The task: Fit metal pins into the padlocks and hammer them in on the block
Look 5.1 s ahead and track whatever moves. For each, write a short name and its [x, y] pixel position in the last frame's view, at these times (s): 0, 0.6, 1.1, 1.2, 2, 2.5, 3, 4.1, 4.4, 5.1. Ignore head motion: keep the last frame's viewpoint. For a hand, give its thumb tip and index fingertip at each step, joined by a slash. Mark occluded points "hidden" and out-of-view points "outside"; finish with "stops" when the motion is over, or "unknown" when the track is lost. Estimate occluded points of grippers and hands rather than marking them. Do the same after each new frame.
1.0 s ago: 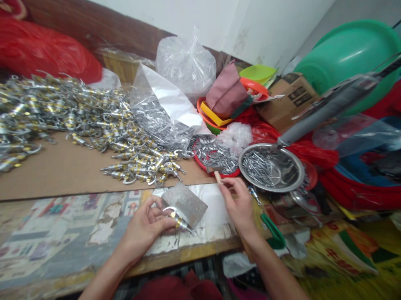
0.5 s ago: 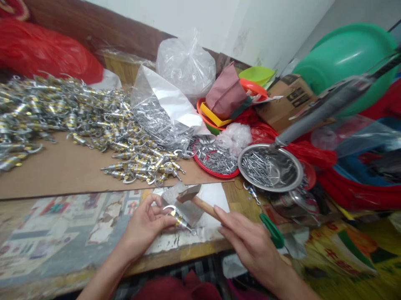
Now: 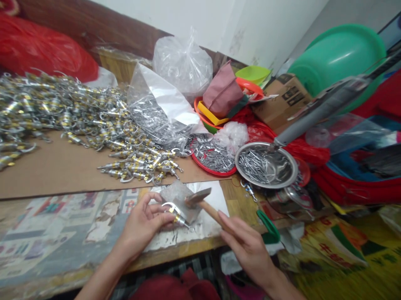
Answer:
wooden-handled hammer: [214, 215] [228, 211] stops
silver and brass padlock: [177, 217] [181, 216] [180, 213] [179, 214] [182, 217] [183, 226] [178, 221] stops
left hand: [177, 214]/[164, 202] [175, 213]/[179, 212] [179, 216]/[178, 200] [180, 217]/[180, 199] [178, 222]/[182, 226] [180, 223]/[181, 230] [181, 223]/[176, 204] [177, 213]/[165, 194] stops
right hand: [226, 229]/[218, 209] [214, 157]/[212, 157] [191, 203]/[186, 206] [187, 214]/[181, 218] [195, 225]/[184, 222] [193, 238]/[183, 236] [184, 231]/[177, 222] [192, 204]/[182, 207] [186, 211]/[184, 215] [179, 208]/[170, 186]

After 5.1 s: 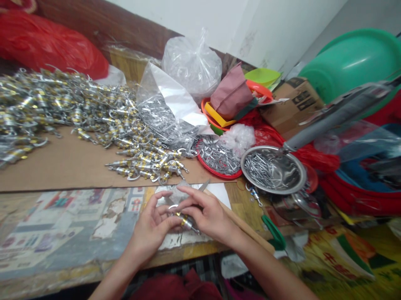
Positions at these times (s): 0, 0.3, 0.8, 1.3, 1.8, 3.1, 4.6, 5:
wooden-handled hammer: [234, 217] [234, 217] [231, 214] [226, 213] [228, 216] [235, 216] stops
left hand: [184, 216]/[171, 195] [184, 215]/[171, 194] [184, 214]/[171, 194] [184, 215]/[171, 194] [183, 216]/[177, 200] [183, 217]/[184, 203] [184, 217]/[185, 220] [186, 223]/[183, 208]
right hand: [186, 209]/[178, 187] [184, 210]/[177, 187] [217, 204]/[216, 193] [229, 227]/[218, 207] [224, 220]/[219, 202] [195, 214]/[195, 198] [202, 232]/[187, 227] [192, 233]/[183, 224]

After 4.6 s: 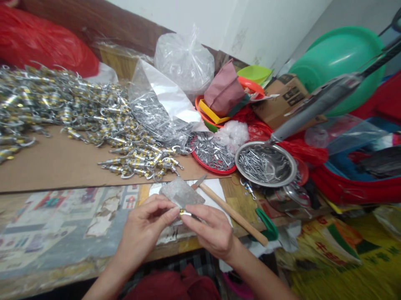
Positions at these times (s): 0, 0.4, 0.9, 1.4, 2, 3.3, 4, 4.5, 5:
silver and brass padlock: [181, 212] [180, 214] [178, 213] [177, 212] [176, 212] [164, 213] [51, 213] stops
silver and brass padlock: hidden hidden hidden hidden hidden hidden [120, 168] [175, 203] [174, 207]
left hand: [178, 211]/[179, 213] [180, 216]/[177, 203] [183, 213]/[167, 188] [180, 214]/[164, 184] [179, 216]/[164, 185] [159, 215]/[145, 184] [125, 173]/[121, 155] [174, 205]/[174, 196] [176, 210]/[179, 198]
right hand: [195, 224]/[180, 220] [186, 225]/[177, 218] [219, 162]/[215, 159] [218, 160]/[215, 157] [178, 207]/[171, 207] [219, 212]/[212, 194] [212, 160]/[211, 160] [196, 184]/[193, 186] [180, 207]/[185, 194]

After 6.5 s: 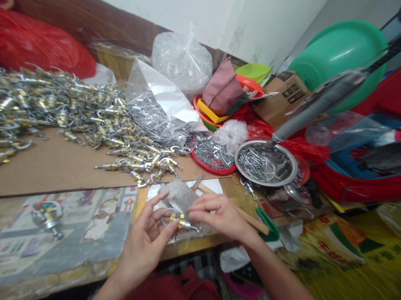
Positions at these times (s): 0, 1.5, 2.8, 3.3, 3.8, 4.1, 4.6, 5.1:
wooden-handled hammer: [228, 206] [228, 206] [228, 206] [228, 206] [226, 205] [222, 204] [210, 225] [221, 210]
silver and brass padlock: [180, 222] [176, 217] [177, 217] [172, 215] [177, 217] stops
left hand: [178, 218]/[167, 193] [175, 214]/[157, 196] [175, 215]/[158, 197] [175, 214]/[158, 197] [175, 214]/[158, 197] [175, 213]/[158, 197] [175, 214]/[157, 196] [176, 215]/[167, 202]
right hand: [194, 201]/[190, 200] [173, 210]/[169, 210] [189, 207]/[174, 208] [184, 217]/[175, 218] [216, 200]/[206, 188] [218, 203]/[215, 197] [225, 230]/[205, 214] [218, 208]/[214, 196]

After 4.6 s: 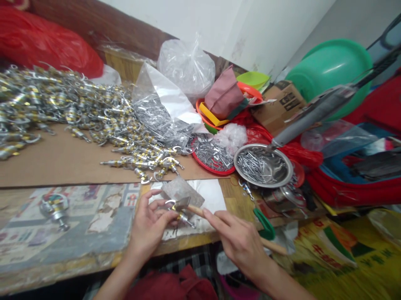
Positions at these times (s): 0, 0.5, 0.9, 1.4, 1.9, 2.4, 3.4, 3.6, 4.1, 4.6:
wooden-handled hammer: [212, 217] [221, 207] [226, 213] stops
small metal pin: hidden hidden hidden hidden hidden hidden [213, 158] [200, 177] hidden hidden
left hand: [177, 209]/[161, 192] [178, 210]/[170, 198] [177, 211]/[174, 211] [177, 210]/[176, 201] [173, 211]/[177, 210] [178, 212]/[179, 207] [179, 209]/[165, 185] stops
right hand: [225, 226]/[206, 210] [218, 207]/[214, 196] [217, 164]/[212, 163] [192, 189]/[189, 190] [183, 220]/[180, 208] [190, 221]/[179, 216] [217, 160]/[212, 158] [204, 180]/[198, 177] [185, 209]/[174, 209] [206, 206]/[198, 192]

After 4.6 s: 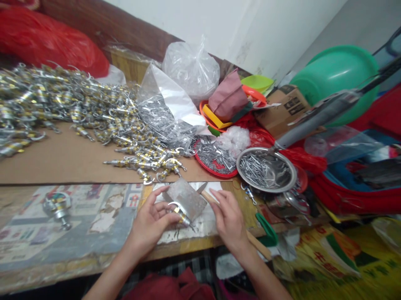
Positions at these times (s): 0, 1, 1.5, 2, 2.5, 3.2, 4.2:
left hand: [181, 212]/[169, 188] [180, 212]/[172, 194] [181, 212]/[182, 212] [179, 214]/[179, 203] [178, 216]/[185, 213] [180, 215]/[182, 212] [181, 211]/[171, 189]
right hand: [209, 209]/[200, 195] [221, 216]/[218, 201] [214, 166]/[213, 161] [205, 178]/[203, 179] [185, 211]/[182, 214] [191, 221]/[182, 219] [214, 168]/[210, 166]

